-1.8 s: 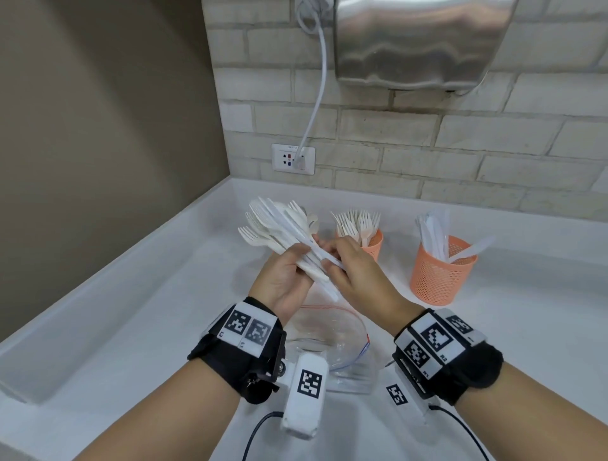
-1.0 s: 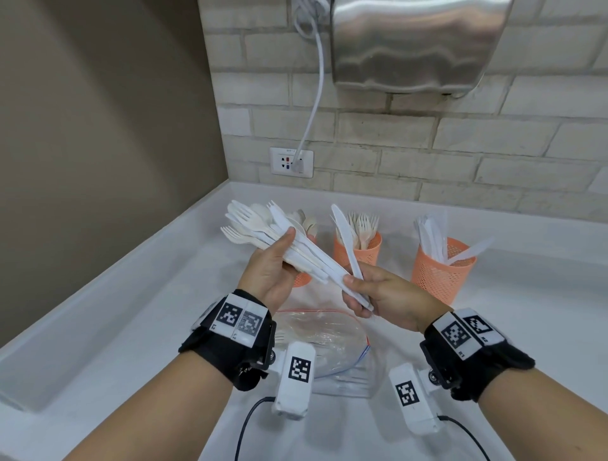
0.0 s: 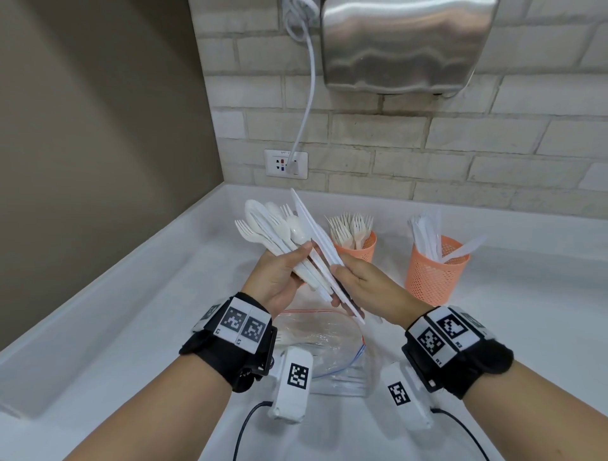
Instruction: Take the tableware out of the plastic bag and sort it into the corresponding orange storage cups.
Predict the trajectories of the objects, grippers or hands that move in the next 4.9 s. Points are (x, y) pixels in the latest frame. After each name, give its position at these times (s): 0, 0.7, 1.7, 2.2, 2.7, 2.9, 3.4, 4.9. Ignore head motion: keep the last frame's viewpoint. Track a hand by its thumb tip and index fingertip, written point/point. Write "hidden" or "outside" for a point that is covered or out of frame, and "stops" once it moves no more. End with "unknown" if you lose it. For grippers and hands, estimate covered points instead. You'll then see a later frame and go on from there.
bunch of white plastic cutlery: (284, 245) (283, 246) (316, 240) (332, 239) (317, 236) (317, 238) (304, 232) (315, 248)
few white plastic knives: (321, 242) (326, 247) (467, 160) (432, 238) hidden hidden hidden hidden
left hand: (312, 243)/(318, 235) (306, 237)/(311, 233) (335, 240)/(342, 236) (357, 242)/(361, 239) (344, 233)/(349, 227) (336, 232)/(345, 227) (327, 230)/(330, 224) (323, 230)/(342, 233)
right hand: (330, 264)/(319, 266) (333, 273)/(318, 265) (446, 188)/(439, 192) (419, 227)/(426, 217) (345, 259)/(345, 255) (341, 250)/(340, 259) (339, 243)/(339, 248) (333, 254)/(339, 266)

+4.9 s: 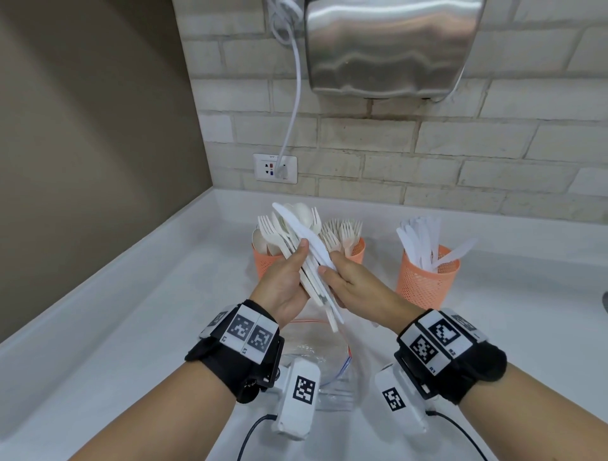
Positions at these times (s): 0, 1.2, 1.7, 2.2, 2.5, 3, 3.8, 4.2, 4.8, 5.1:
bunch of white plastic cutlery: (299, 257) (283, 243) (282, 246) (304, 241) (311, 242) (286, 242) (288, 255) stops
pair of white plastic knives: (309, 242) (337, 259) (407, 193) (430, 244) hidden hidden hidden hidden hidden hidden
left hand: (307, 239)/(328, 241) (307, 234)/(310, 238) (298, 238)/(296, 233) (321, 236)/(326, 240) (330, 238)/(333, 236) (311, 234)/(314, 238) (319, 266)/(319, 260) (316, 274)/(326, 271) (322, 271)/(327, 259) (315, 262)/(325, 256)
right hand: (317, 264)/(323, 276) (359, 289)/(348, 295) (404, 227)/(396, 236) (426, 229)/(422, 237) (407, 228)/(421, 198) (343, 247)/(333, 252) (304, 253)/(297, 264) (305, 261)/(298, 265) (306, 236)/(296, 244) (309, 234)/(304, 236)

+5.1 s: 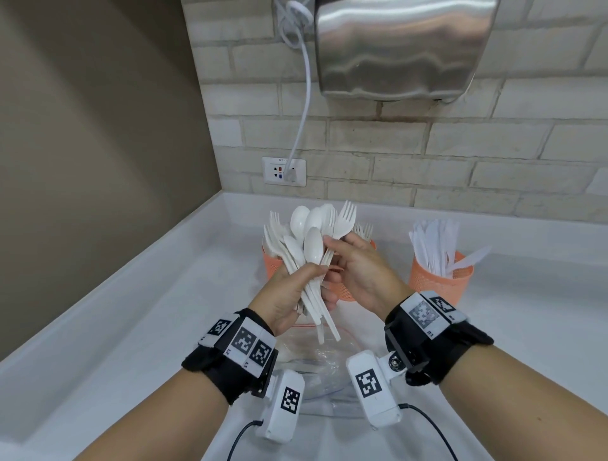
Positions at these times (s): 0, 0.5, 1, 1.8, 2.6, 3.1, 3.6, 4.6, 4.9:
bunch of white plastic cutlery: (304, 261) (290, 258) (298, 259) (288, 258) (285, 249) (290, 248) (288, 243) (315, 236) (337, 201)
few white plastic forks: (337, 236) (362, 216) (329, 234) (340, 232) (343, 244) hidden hidden hidden hidden
white plastic fork: hidden hidden hidden hidden (272, 249) (288, 241) (351, 198) hidden hidden
left hand: (327, 266)/(336, 261) (316, 263)/(318, 259) (321, 268)/(320, 248) (307, 252)/(306, 238) (309, 248)/(310, 249) (314, 270)/(313, 226) (304, 240)/(305, 234) (317, 256)/(318, 235) (283, 232)/(268, 206)
right hand: (321, 238)/(316, 240) (351, 209)/(346, 211) (308, 240)/(307, 242) (326, 221)/(318, 234) (353, 224)/(346, 228) (293, 235)/(294, 242) (363, 181)/(359, 179) (295, 226)/(292, 232) (322, 190)/(329, 189)

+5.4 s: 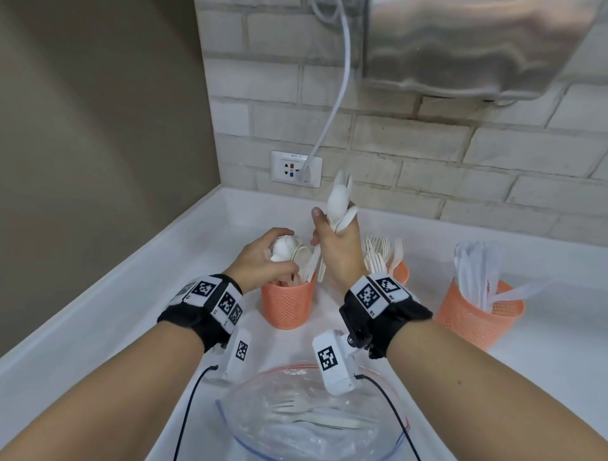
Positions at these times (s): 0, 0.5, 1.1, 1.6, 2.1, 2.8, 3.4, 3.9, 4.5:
clear plastic zip bag: (313, 418) (313, 418) (313, 418) (300, 425) (329, 390) (319, 380) (324, 390) (335, 365) (361, 412)
bunch of white plastic cutlery: (333, 221) (309, 240) (280, 271) hidden hidden hidden hidden hidden hidden
bunch of white plastic cutlery: (318, 423) (318, 423) (318, 423) (318, 423) (318, 423) (322, 399) (329, 416) (430, 339) (412, 345)
left hand: (298, 268)/(296, 233) (289, 231)/(287, 230) (265, 228)/(280, 234) (288, 395)/(279, 413) (290, 395)/(323, 340) (266, 435)/(290, 340) (284, 401)/(309, 337) (273, 381)/(294, 356) (389, 380)/(363, 316)
right hand: (317, 206)/(327, 205) (290, 224)/(312, 216) (291, 246)/(278, 229) (322, 406)/(316, 413) outside/(330, 379) (331, 414)/(335, 371) (344, 444)/(330, 395) (382, 358)/(383, 336) (361, 336)/(358, 329)

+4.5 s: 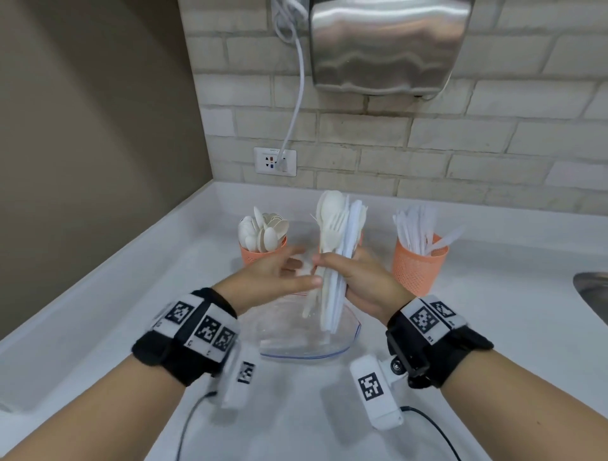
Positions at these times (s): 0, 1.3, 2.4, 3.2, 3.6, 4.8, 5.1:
bunch of white plastic cutlery: (336, 252) (325, 243) (321, 233) (329, 226) (315, 226) (307, 236) (305, 236)
few white plastic knives: (342, 261) (333, 258) (394, 197) hidden hidden hidden hidden
few white plastic knives: hidden hidden hidden hidden (358, 216) (340, 220) (337, 219)
left hand: (324, 276)/(317, 252) (330, 231)/(356, 238) (338, 239)/(340, 235) (348, 236)/(356, 227) (341, 240)/(350, 228) (327, 246)/(334, 248) (323, 241)/(332, 240)
right hand: (310, 258)/(308, 253) (321, 259)/(329, 246) (395, 213)/(389, 219) (357, 218)/(356, 222) (362, 196)/(358, 202) (334, 223)/(333, 231) (323, 218)/(319, 227)

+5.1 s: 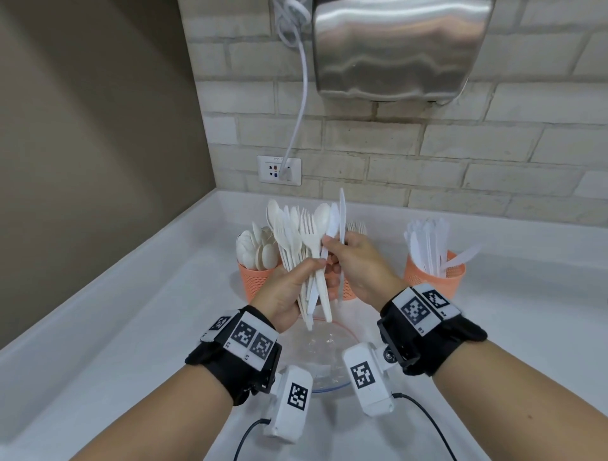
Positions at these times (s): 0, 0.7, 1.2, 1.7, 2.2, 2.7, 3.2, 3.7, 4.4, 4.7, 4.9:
bunch of white plastic cutlery: (303, 259) (300, 253) (306, 258) (313, 263) (326, 262) (334, 258) (333, 253) (319, 255) (281, 264) stops
few white plastic knives: (340, 238) (338, 209) (328, 206) (340, 188) (471, 136) (442, 201) (429, 250) hidden hidden hidden hidden
left hand: (325, 261)/(334, 260) (328, 264)/(332, 262) (331, 281)/(328, 272) (336, 281)/(336, 277) (347, 272)/(344, 275) (359, 258)/(360, 262) (352, 251)/(364, 252) (339, 257)/(352, 255) (292, 240)/(319, 255) (290, 238)/(319, 248) (297, 245)/(320, 251)
right hand: (325, 236)/(321, 246) (316, 221)/(315, 222) (305, 225)/(314, 217) (331, 192)/(332, 188) (473, 135)/(467, 133) (431, 194)/(430, 203) (436, 224)/(424, 225) (330, 245)/(333, 255) (287, 275)/(289, 274) (293, 269)/(291, 277) (294, 262)/(293, 269)

